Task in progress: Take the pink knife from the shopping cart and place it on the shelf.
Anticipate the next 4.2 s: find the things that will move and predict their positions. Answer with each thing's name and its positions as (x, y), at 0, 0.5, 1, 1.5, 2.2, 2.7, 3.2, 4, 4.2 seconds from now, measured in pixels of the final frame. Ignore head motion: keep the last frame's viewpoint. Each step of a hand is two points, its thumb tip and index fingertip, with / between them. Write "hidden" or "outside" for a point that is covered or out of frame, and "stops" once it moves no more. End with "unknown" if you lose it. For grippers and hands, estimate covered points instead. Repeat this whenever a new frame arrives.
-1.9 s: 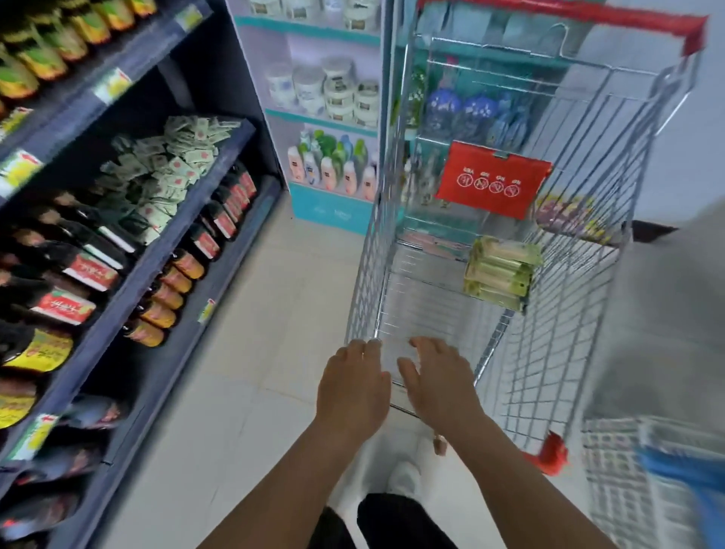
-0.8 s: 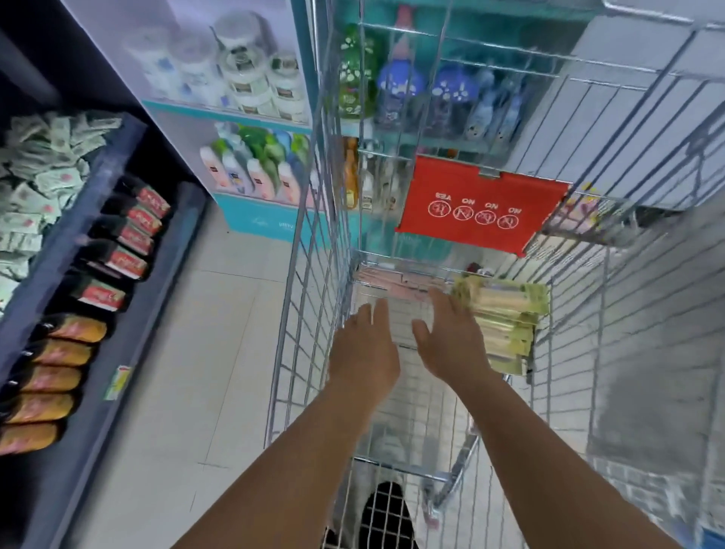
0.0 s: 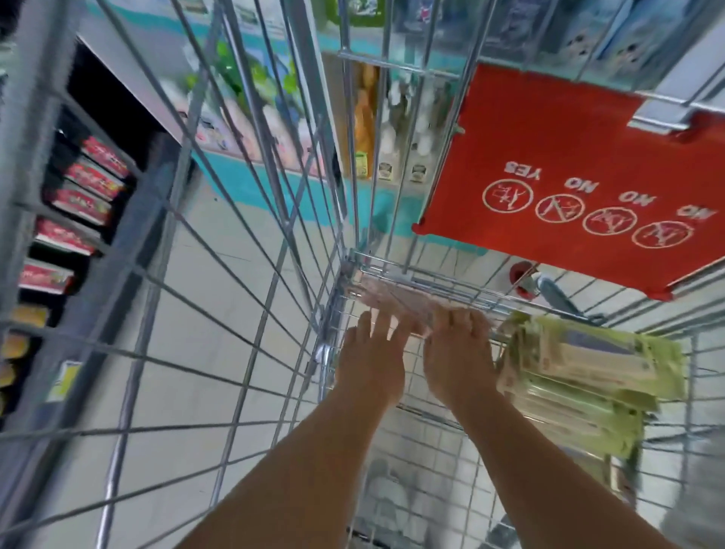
pink knife: (383, 303) (383, 303) (378, 305) (387, 331) (384, 360) (330, 426) hidden hidden hidden
pair of pink knives: (417, 303) (396, 314) (410, 326) (429, 332) (464, 333) (616, 324) hidden hidden hidden
left hand: (381, 356)/(408, 303) (383, 350)/(371, 306) (366, 328)/(385, 272) (368, 325)/(388, 288) (348, 382)/(358, 354) (296, 501)/(288, 450) unknown
right hand: (434, 340)/(436, 299) (417, 338)/(419, 310) (418, 340)/(425, 340) (445, 353)/(442, 352) (471, 360)/(465, 360) (567, 387)/(550, 387) unknown

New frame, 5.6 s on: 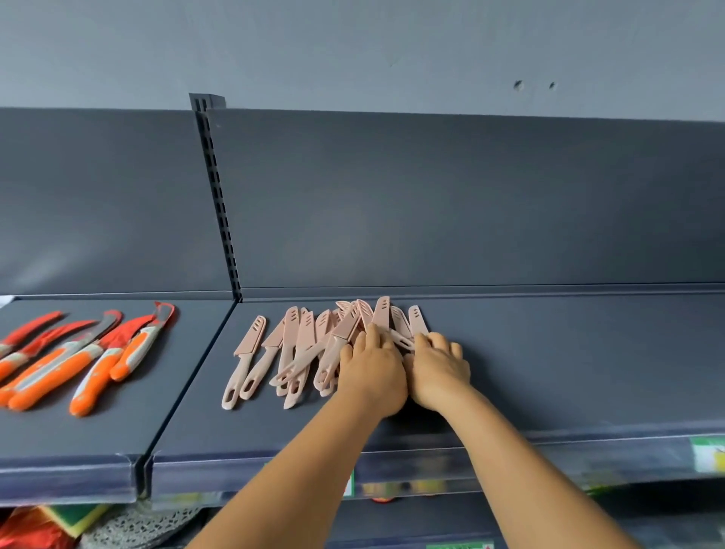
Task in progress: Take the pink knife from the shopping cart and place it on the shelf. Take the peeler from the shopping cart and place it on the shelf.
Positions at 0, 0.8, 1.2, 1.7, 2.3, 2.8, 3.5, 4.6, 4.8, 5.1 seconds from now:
left hand: (399, 359)/(387, 333) (501, 460)/(494, 420) outside unknown
right hand: (409, 351)/(415, 337) (524, 451)/(550, 408) outside unknown

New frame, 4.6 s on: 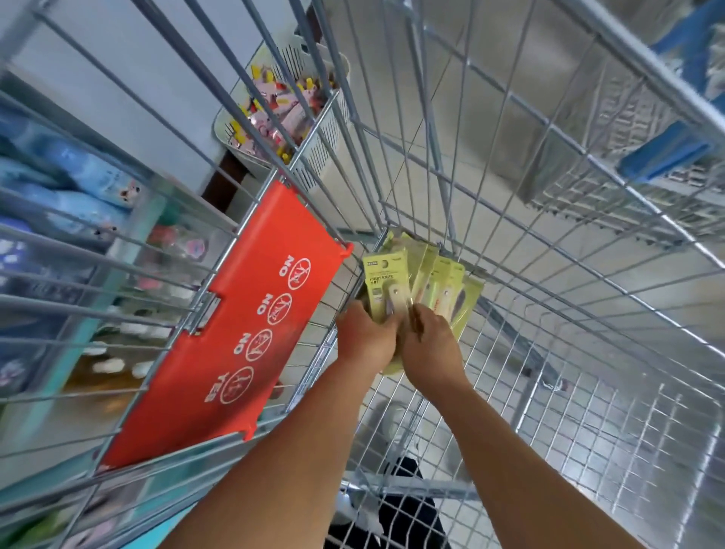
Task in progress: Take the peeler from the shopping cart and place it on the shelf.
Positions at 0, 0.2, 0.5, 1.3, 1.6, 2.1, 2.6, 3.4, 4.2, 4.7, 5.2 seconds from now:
yellow packs of beige peelers: (387, 297) (386, 299) (381, 299) (364, 313) (366, 322) (365, 397) hidden hidden hidden hidden hidden
yellow packs of green peelers: (421, 277) (420, 281) (413, 276) (401, 292) (440, 312) (546, 499) hidden hidden hidden hidden hidden
left hand: (402, 310)/(386, 309) (396, 315)/(381, 313) (394, 299)/(378, 313) (371, 331)/(357, 323) (378, 341)/(360, 333) outside/(324, 467) unknown
right hand: (406, 317)/(405, 313) (417, 307)/(416, 294) (400, 279)/(418, 276) (416, 272)/(408, 296) (496, 280)/(470, 296) unknown

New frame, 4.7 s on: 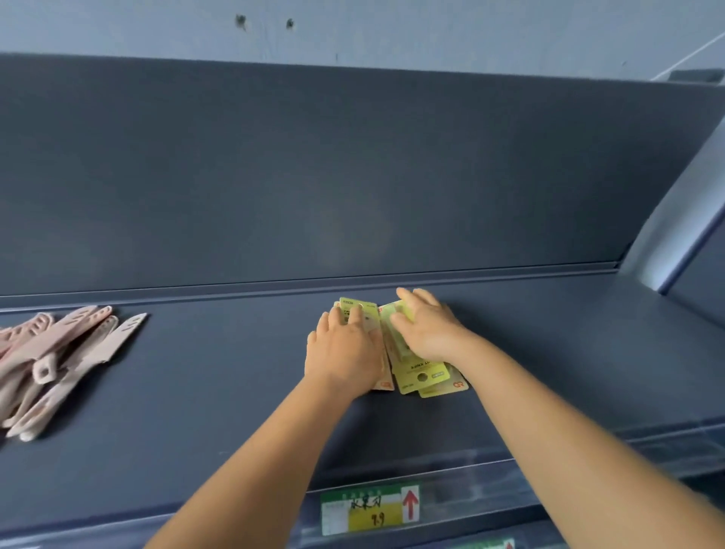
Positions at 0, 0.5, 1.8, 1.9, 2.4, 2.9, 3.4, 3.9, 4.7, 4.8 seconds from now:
yellow packs of green peelers: (419, 353) (401, 337) stops
left hand: (372, 323)/(356, 309) (485, 359)/(478, 315) unknown
right hand: (394, 308)/(398, 284) (512, 348)/(527, 307) unknown

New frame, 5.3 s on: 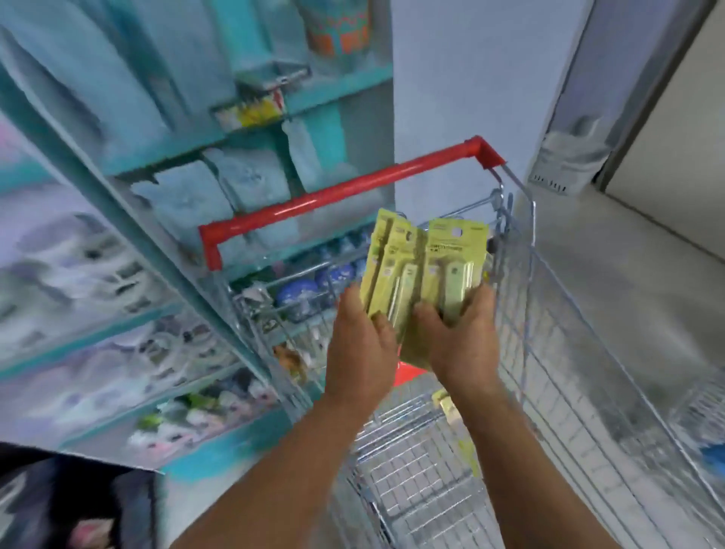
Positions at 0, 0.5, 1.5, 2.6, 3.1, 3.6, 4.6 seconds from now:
yellow peeler packs: (390, 272) outside hidden hidden hidden hidden hidden
yellow packs of green peelers: (451, 277) outside hidden hidden hidden hidden hidden
left hand: (375, 312)/(366, 283) outside unknown
right hand: (423, 303)/(454, 299) outside unknown

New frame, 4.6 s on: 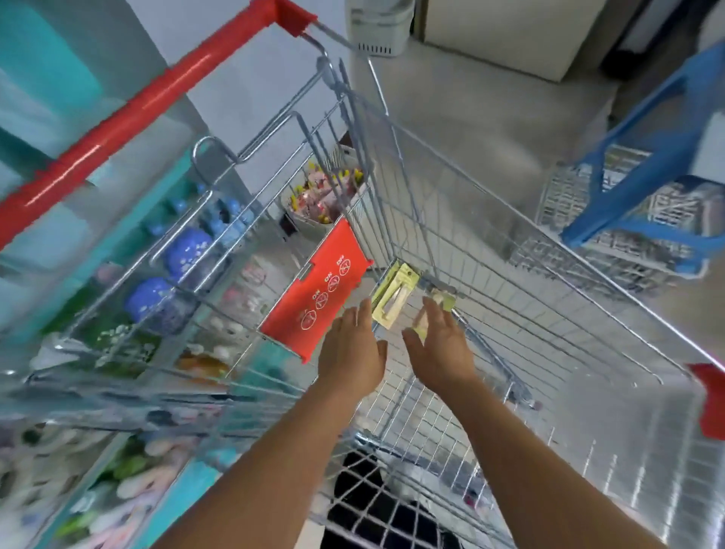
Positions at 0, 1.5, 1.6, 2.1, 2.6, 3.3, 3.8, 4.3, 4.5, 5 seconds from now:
yellow packs of beige peelers: (394, 294) (401, 298) (402, 292) (395, 286) (362, 263) hidden hidden hidden hidden hidden
yellow pack with beige peeler: (435, 310) (426, 312) (427, 311) (419, 299) (408, 257) outside hidden hidden hidden hidden
left hand: (383, 336)/(365, 293) (387, 310)/(387, 296) (387, 308)/(386, 290) (391, 308)/(383, 295) (378, 300)/(357, 277) unknown
right hand: (406, 326)/(427, 292) (416, 320)/(435, 299) (418, 320)/(435, 299) (414, 321)/(424, 287) (405, 291)/(411, 244) outside unknown

